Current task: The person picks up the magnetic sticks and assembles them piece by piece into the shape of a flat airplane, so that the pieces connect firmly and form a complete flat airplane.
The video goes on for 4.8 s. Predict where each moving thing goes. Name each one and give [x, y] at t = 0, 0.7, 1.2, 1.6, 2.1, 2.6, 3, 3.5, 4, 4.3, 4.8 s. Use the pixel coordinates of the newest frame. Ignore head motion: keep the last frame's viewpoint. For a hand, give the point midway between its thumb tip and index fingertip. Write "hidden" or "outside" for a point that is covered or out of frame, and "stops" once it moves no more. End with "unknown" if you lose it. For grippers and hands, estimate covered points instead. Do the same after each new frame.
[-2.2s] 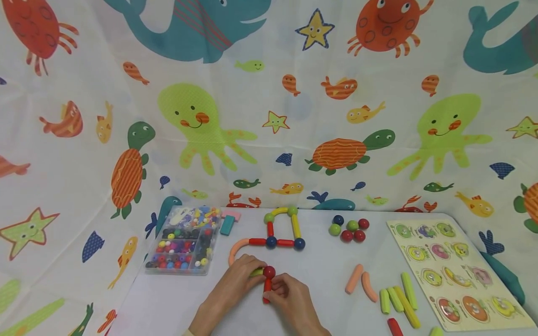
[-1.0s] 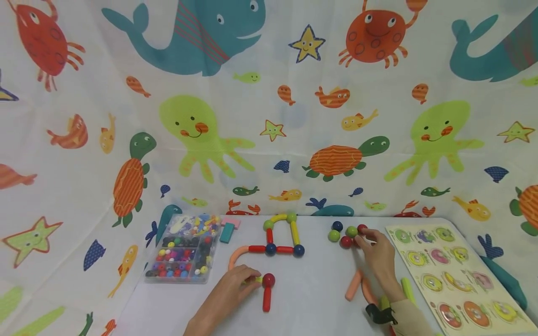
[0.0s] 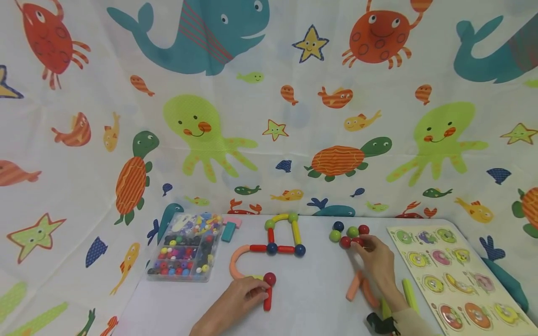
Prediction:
red magnetic ball: [357, 243] [300, 285] [274, 316] [268, 315] stops
curved pink magnetic stick: [367, 293] [367, 293] [367, 293] [367, 293] [367, 293] [368, 292] [368, 292] [369, 291] [371, 288] [362, 284] [313, 300]
left hand: [265, 295] [268, 299] [269, 296] [269, 295] [269, 296] [269, 298] [270, 300] [269, 301] [269, 303] stops
right hand: [352, 243] [293, 285] [267, 315] [263, 316] [280, 301] [333, 281] [359, 282] [362, 290] [365, 287] [354, 283] [307, 303]

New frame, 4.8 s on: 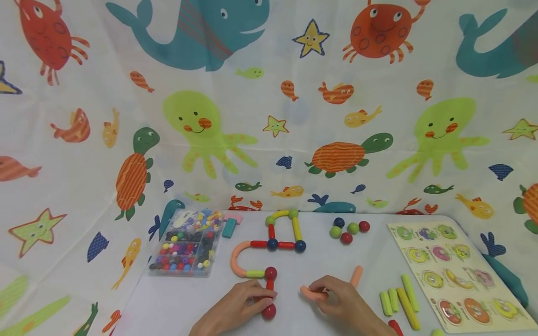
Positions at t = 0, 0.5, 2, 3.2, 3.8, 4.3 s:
curved pink magnetic stick: [313, 296] [291, 317] stops
red magnetic ball: [346, 238] [346, 238] [347, 238] [341, 242] [312, 283] [307, 299]
left hand: [269, 302] [270, 303] [276, 306] [288, 320] stops
right hand: [307, 298] [284, 317] [346, 235] [337, 242] [308, 283] [302, 299]

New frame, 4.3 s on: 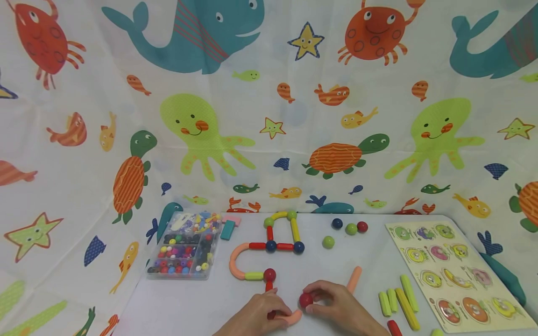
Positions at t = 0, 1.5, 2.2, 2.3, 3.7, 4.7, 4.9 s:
straight pink magnetic stick: [354, 280] [354, 280] [353, 283] [353, 283] [305, 278] stops
left hand: [289, 323] [290, 321] [290, 322] [290, 322] [290, 321] [290, 313] [291, 298]
right hand: [300, 301] [324, 281] [350, 271] [349, 272] [298, 269] [320, 251] [331, 240]

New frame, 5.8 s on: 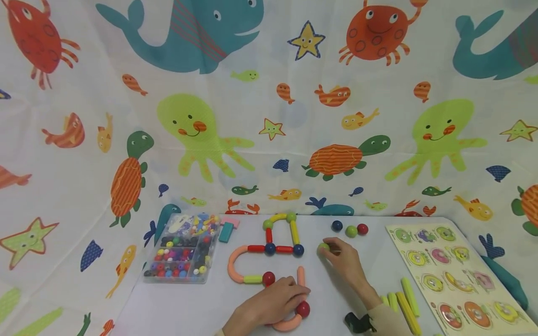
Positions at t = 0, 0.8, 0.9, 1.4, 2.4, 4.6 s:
straight pink magnetic stick: [301, 280] [304, 283] [304, 284] [302, 289] [300, 302] [300, 302]
green magnetic ball: [323, 248] [305, 262] [305, 262] [302, 264] [298, 274] [298, 274]
left hand: [303, 301] [305, 306] [303, 301] [269, 283] stops
right hand: [318, 246] [300, 259] [300, 260] [296, 263] [336, 266] [421, 331]

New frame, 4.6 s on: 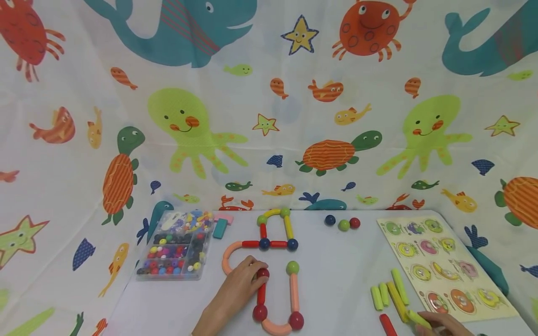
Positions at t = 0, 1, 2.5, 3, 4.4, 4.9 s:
short lime magnetic stick: [419, 320] [302, 260] [278, 273] stops
right hand: [411, 319] [296, 265] [276, 276] [290, 268] [295, 263] [366, 261]

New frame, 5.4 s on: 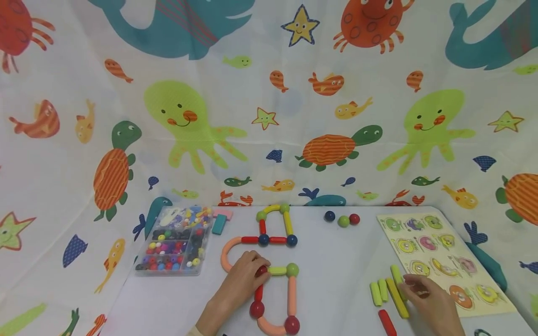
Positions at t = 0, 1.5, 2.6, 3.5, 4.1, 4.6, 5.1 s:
long lime magnetic stick: [398, 281] [334, 246] [311, 247] stops
long yellow magnetic stick: [397, 298] [397, 298] [397, 298] [397, 298] [397, 294] [404, 286] [354, 268]
right hand: [399, 282] [332, 250] [310, 250] [388, 273] [389, 297] [399, 290] [349, 271]

